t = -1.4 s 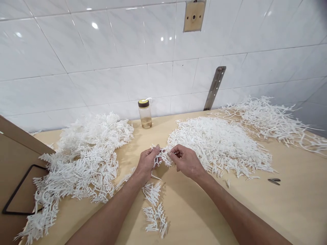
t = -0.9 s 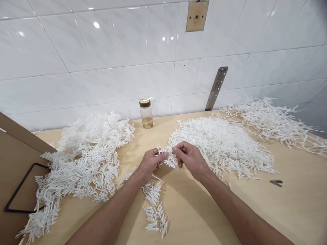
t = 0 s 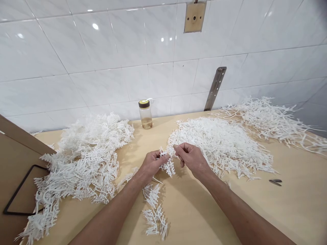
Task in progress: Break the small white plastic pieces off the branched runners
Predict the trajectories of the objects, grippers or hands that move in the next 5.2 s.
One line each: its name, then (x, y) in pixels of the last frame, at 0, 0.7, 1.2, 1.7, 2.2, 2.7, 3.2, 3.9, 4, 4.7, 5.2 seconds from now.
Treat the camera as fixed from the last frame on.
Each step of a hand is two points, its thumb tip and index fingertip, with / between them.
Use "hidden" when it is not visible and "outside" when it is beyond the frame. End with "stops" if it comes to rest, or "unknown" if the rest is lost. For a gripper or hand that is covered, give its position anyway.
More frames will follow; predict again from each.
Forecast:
left hand: (171, 155)/(170, 159) (168, 151)/(167, 158) (168, 151)/(165, 158) (167, 152)/(167, 157) (169, 152)/(163, 159) (169, 152)/(164, 161) (167, 151)/(163, 159) (168, 151)/(166, 160) (166, 150)/(165, 158) (166, 150)/(166, 157) (168, 152)/(167, 159)
right hand: (174, 145)/(178, 155) (172, 149)/(174, 160) (174, 152)/(170, 150) (173, 154)/(171, 155) (172, 156)/(168, 155) (172, 154)/(169, 156) (173, 150)/(170, 153) (171, 153)/(170, 157) (171, 152)/(170, 157) (174, 151)/(173, 152) (173, 151)/(171, 153)

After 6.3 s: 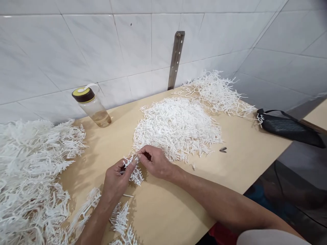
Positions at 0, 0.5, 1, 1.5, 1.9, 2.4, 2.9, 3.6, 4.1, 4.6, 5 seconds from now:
left hand: (137, 162)/(133, 170) (136, 162)/(133, 168) (135, 163)/(133, 170) (129, 162)/(131, 167) (130, 161)/(132, 167) (133, 162)/(133, 171) (133, 163)/(129, 175) (132, 163)/(134, 169) (133, 164)/(135, 172) (133, 164)/(131, 174) (128, 161)/(129, 170)

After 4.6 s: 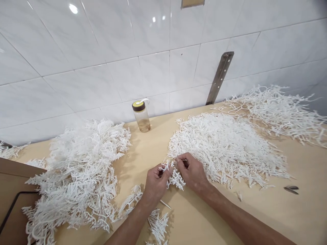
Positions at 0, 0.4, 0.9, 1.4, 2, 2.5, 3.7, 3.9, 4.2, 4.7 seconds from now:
white branched plastic runner: (173, 174) (171, 169) (171, 169) (172, 172) (170, 169) stops
left hand: (173, 167)/(168, 176) (168, 164)/(166, 172) (168, 164)/(166, 171) (171, 166)/(168, 171) (171, 168)/(166, 169) (168, 163)/(165, 168) (168, 171)/(171, 167) (168, 171)/(172, 169) (169, 173)/(172, 169) (167, 171)/(169, 174)
right hand: (178, 160)/(179, 162) (179, 158)/(178, 160) (177, 163)/(173, 163) (176, 167)/(172, 167) (176, 163)/(177, 168) (176, 163)/(177, 167) (177, 165)/(176, 168) stops

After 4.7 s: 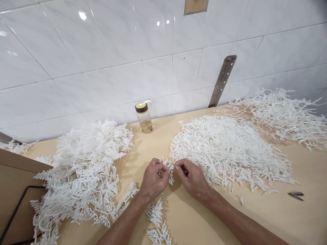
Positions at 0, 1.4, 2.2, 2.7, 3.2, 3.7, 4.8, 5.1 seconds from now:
left hand: (168, 171)/(170, 175) (168, 178)/(169, 183) (166, 174)/(166, 180) (169, 170)/(169, 176) stops
right hand: (177, 167)/(176, 170) (175, 172)/(172, 175) (176, 168)/(175, 172) (178, 166)/(175, 165) (175, 169)/(173, 171) (180, 163)/(179, 166) (176, 172)/(172, 175) (176, 170)/(176, 174)

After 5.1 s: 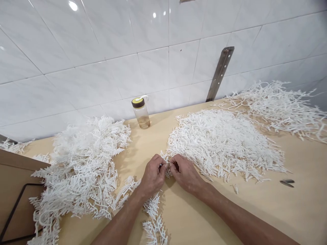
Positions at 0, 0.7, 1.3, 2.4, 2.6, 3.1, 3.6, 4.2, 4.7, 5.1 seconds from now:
white branched plastic runner: (167, 165) (165, 164) (165, 164) (163, 160) (163, 160) (164, 161) (165, 161) (164, 162) (162, 156) (163, 159)
left hand: (167, 164)/(166, 171) (166, 160)/(164, 166) (167, 161)/(164, 167) (164, 158)/(164, 162) (165, 159)/(164, 164) (165, 160)/(163, 165) (168, 162)/(167, 165) (166, 164)/(165, 169) (164, 161)/(164, 167) (164, 159)/(162, 165)
right hand: (173, 164)/(173, 167) (171, 164)/(168, 164) (172, 165)/(169, 168) (172, 162)/(167, 159) (171, 164)/(168, 163) (172, 165)/(172, 171) (172, 163)/(172, 168) (174, 167)/(173, 170) (176, 160)/(177, 162) (174, 160)/(171, 159)

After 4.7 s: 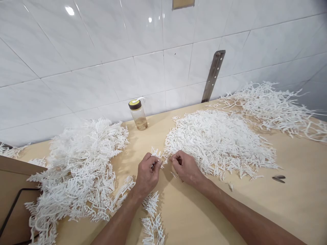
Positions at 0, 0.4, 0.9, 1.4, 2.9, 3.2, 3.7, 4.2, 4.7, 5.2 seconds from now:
left hand: (161, 161)/(161, 168) (161, 160)/(159, 166) (163, 161)/(160, 168) (163, 162)/(162, 170) (160, 158)/(160, 164) (161, 159)/(161, 167) (161, 160)/(162, 167) (163, 162)/(165, 167) (158, 156)/(159, 163) (163, 161)/(165, 158)
right hand: (173, 160)/(174, 162) (171, 161)/(168, 159) (170, 164)/(168, 167) (173, 162)/(173, 165) (171, 162)/(171, 167) (170, 162)/(169, 163) (171, 164)/(168, 165) (173, 162)/(174, 165) (172, 157)/(172, 160) (169, 161)/(168, 164)

